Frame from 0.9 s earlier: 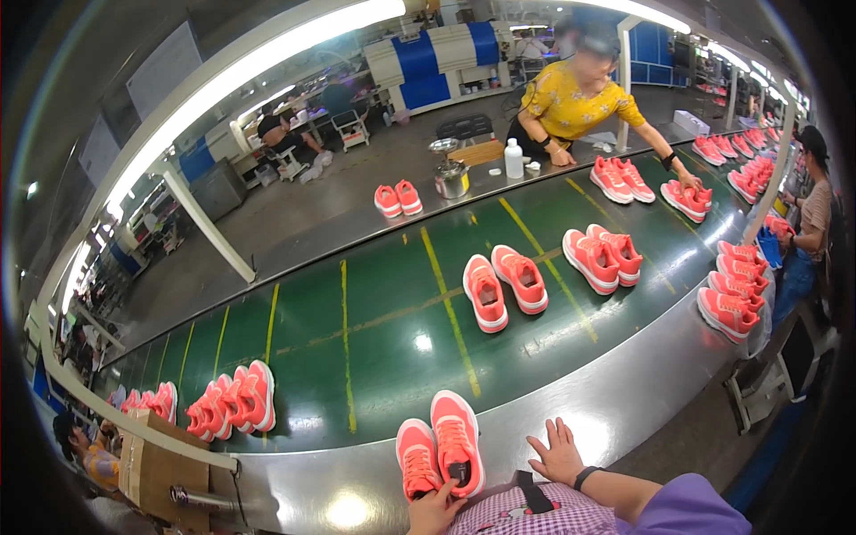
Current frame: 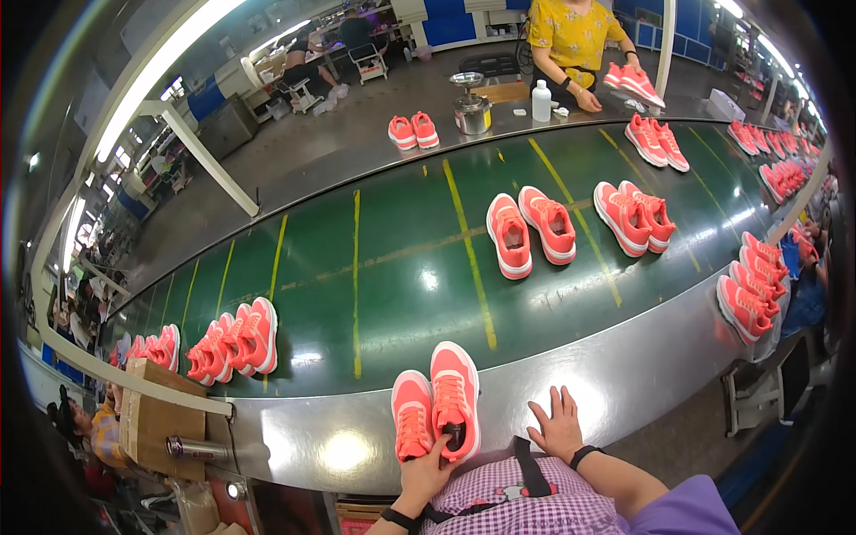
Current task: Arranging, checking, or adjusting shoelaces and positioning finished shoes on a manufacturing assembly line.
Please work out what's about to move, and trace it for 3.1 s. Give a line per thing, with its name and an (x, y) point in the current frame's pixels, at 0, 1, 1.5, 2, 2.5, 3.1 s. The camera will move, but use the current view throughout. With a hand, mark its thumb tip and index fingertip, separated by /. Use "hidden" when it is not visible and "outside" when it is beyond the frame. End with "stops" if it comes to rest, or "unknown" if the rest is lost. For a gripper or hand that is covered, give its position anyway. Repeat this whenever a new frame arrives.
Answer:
coral sneaker with white sole: (455, 400) (457, 393) (464, 405) (474, 405) (477, 412) (479, 414)
left hand: (463, 459)/(448, 438) (465, 454)/(448, 428) (461, 462)/(445, 438) (498, 435)/(501, 425) (489, 436)/(453, 404) (486, 439)/(451, 406)
right hand: (531, 430)/(533, 405) (509, 417)/(521, 382) (490, 417)/(484, 382) (501, 426)/(502, 392) (504, 415)/(500, 405) (493, 418)/(500, 417)

